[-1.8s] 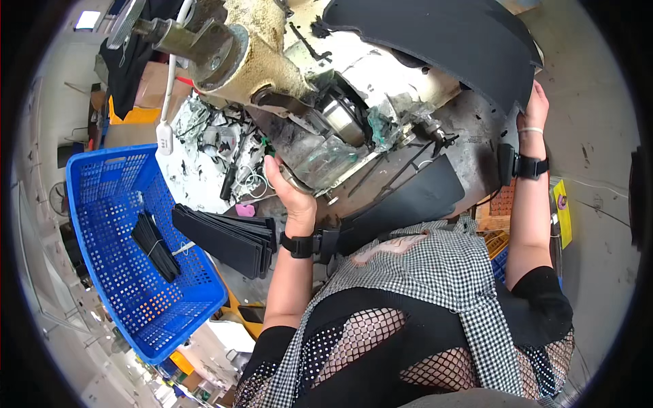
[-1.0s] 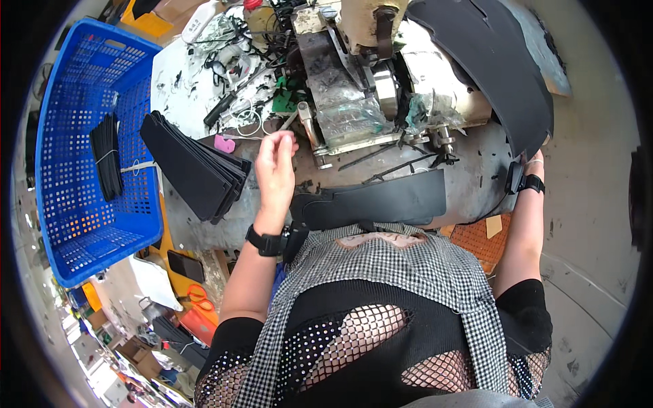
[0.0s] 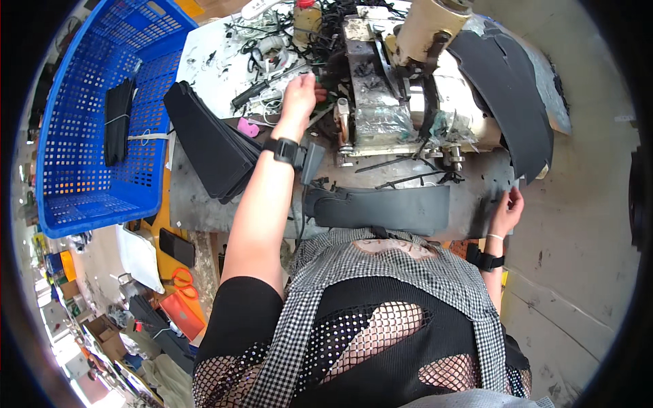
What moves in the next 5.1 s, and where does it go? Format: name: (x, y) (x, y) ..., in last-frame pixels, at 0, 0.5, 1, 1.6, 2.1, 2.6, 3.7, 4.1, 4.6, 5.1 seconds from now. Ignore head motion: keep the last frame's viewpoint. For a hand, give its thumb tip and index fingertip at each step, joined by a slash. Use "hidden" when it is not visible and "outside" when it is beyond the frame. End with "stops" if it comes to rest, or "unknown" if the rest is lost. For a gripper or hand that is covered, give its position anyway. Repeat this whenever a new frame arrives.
left hand: (312, 74)/(318, 79) (308, 66)/(312, 78) (313, 63)/(316, 80) (313, 63)/(314, 84) (332, 146)/(330, 145) (338, 158)/(341, 158) (352, 78)/(367, 83) (356, 84)/(372, 86) (352, 80)/(367, 83) (334, 113)/(335, 105)
right hand: (506, 192)/(513, 189) (486, 200)/(495, 195) (487, 199)/(495, 193) (461, 169)/(463, 162) (338, 174)/(354, 176) (335, 167)/(352, 170) (343, 167)/(355, 167) (348, 174)/(357, 175) (347, 171)/(357, 171) (344, 170)/(362, 169)

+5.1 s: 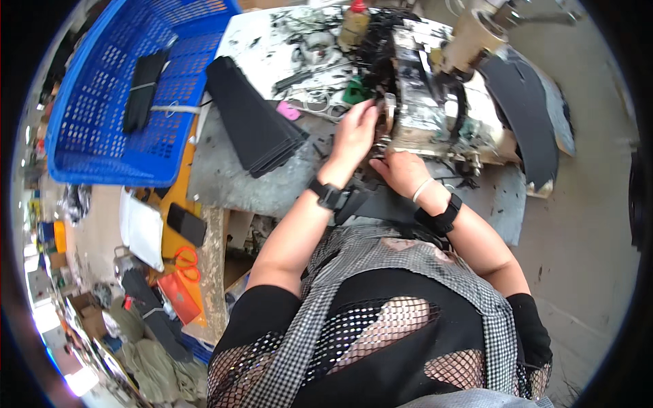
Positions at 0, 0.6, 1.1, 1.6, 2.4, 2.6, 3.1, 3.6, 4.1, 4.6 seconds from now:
left hand: (373, 109)/(372, 103) (360, 129)/(357, 119) (301, 220)/(301, 212) (285, 279)/(281, 291) (274, 285)/(273, 284) (273, 271)/(272, 272) (288, 231)/(288, 228) (289, 244)/(288, 240) (257, 261)/(254, 259) (239, 282)/(241, 282)
right hand: (373, 164)/(388, 166) (390, 166)/(396, 156) (346, 150)/(348, 142) (354, 136)/(358, 132) (331, 275)/(331, 269) (339, 281)/(339, 274) (345, 269)/(346, 260) (338, 274)/(340, 265) (329, 292)/(330, 282) (293, 286)/(281, 262)

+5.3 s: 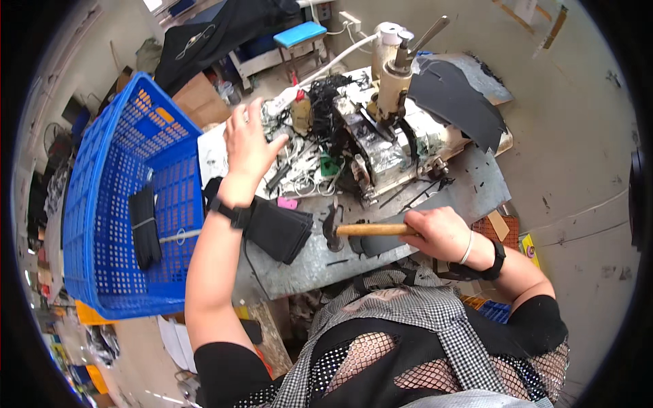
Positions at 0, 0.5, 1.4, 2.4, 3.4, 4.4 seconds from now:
wooden-handled claw hammer: (380, 230) (392, 222) (379, 169) (351, 154) (345, 147) (342, 148)
oil bottle with red nozzle: (301, 112) (301, 112) (301, 112) (255, 127) (244, 140) (244, 140)
white gooseneck lamp: (283, 100) (277, 50) (270, 86) stops
left hand: (279, 134)/(260, 100) (253, 63)/(279, 34) (242, 85)/(241, 80) (261, 129)/(248, 119) (281, 157)/(276, 154) (284, 148)/(277, 147)
right hand: (406, 240)/(415, 231) (416, 241)/(428, 233) (406, 193)/(421, 187) (374, 177)/(384, 171) (361, 159)/(372, 151) (358, 159)/(367, 150)

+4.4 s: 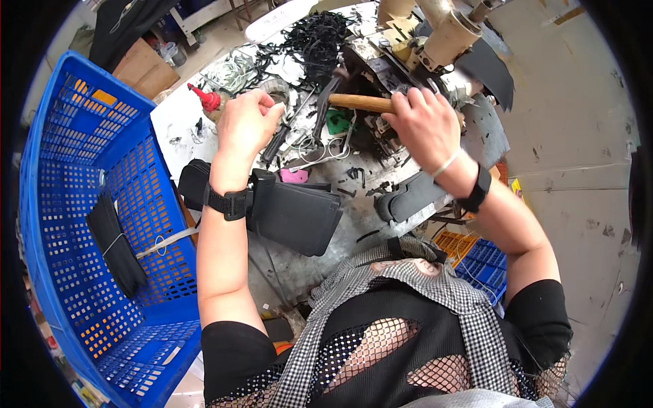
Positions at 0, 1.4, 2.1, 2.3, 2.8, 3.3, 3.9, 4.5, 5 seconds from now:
wooden-handled claw hammer: (367, 103) (340, 120) (334, 121) (341, 112) (343, 119) (364, 153) (379, 174) (361, 151) (357, 121)
left hand: (281, 107)/(269, 107) (282, 124)/(272, 116) (271, 138)/(265, 129) (269, 141)/(262, 132) (265, 140)/(260, 132) (315, 76)/(307, 70) (333, 75)/(332, 64) (297, 88)/(290, 85) (279, 102)/(272, 101)
right hand: (390, 116)/(402, 106) (353, 150)/(352, 154) (352, 149)/(357, 158) (354, 141)/(356, 151) (361, 150)/(364, 158) (390, 196)/(394, 190) (400, 216)/(401, 208) (396, 194)/(397, 174) (379, 142)/(392, 131)

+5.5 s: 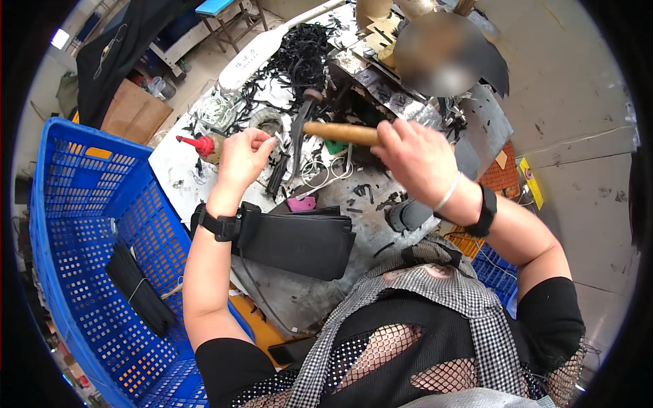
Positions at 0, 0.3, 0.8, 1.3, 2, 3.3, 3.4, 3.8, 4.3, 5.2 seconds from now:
wooden-handled claw hammer: (349, 134) (358, 120) (351, 131) (350, 134) (367, 145) (397, 163) (392, 168) (388, 176) (371, 168) (347, 138)
thick stack of black leather strips: (284, 241) (284, 241) (284, 241) (284, 241) (284, 241) (284, 241) (274, 246) (264, 240) (255, 241) (255, 241)
left hand: (273, 139)/(265, 139) (268, 139)/(263, 140) (266, 144)/(260, 144) (268, 144)/(261, 143) (291, 127)/(285, 124) (357, 225)/(340, 196) (356, 242)/(348, 217) (336, 245)/(335, 231) (353, 245)/(357, 228) (356, 233)/(357, 227)
right hand: (379, 152)/(391, 140) (388, 137)/(397, 122) (383, 147)/(393, 132) (384, 144)/(393, 129) (403, 166)/(414, 154) (427, 189)/(425, 182) (422, 190)/(422, 184) (415, 193)/(413, 190) (406, 204)/(413, 189) (363, 154)/(380, 155)

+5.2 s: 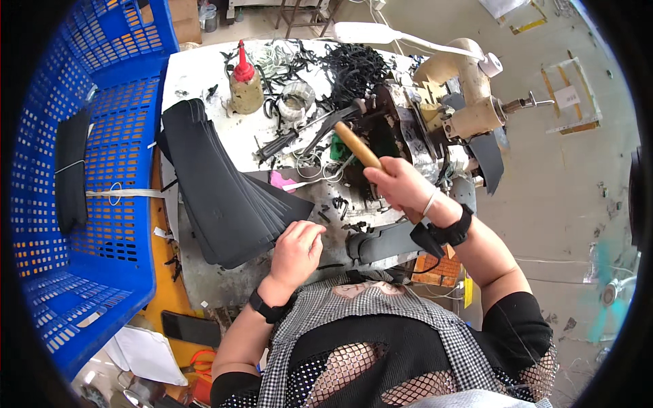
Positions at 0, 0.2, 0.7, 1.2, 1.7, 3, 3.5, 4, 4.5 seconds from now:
wooden-handled claw hammer: (360, 150) (361, 152) (412, 128) (549, 55) hidden (396, 45) (372, 39) (375, 37) (380, 82)
left hand: (318, 237)/(322, 231) (319, 237)/(323, 232) (367, 196)/(367, 182) (405, 133)/(399, 142) (407, 138)/(400, 146) (411, 146)/(402, 151) unknown
right hand: (366, 170)/(378, 180) (367, 174)/(380, 186) (414, 166)/(428, 169) (552, 74)/(539, 73) outside/(454, 8) (410, 36)/(426, 31) (395, 34)/(420, 31) (398, 33)/(419, 28) (409, 46)/(427, 38)

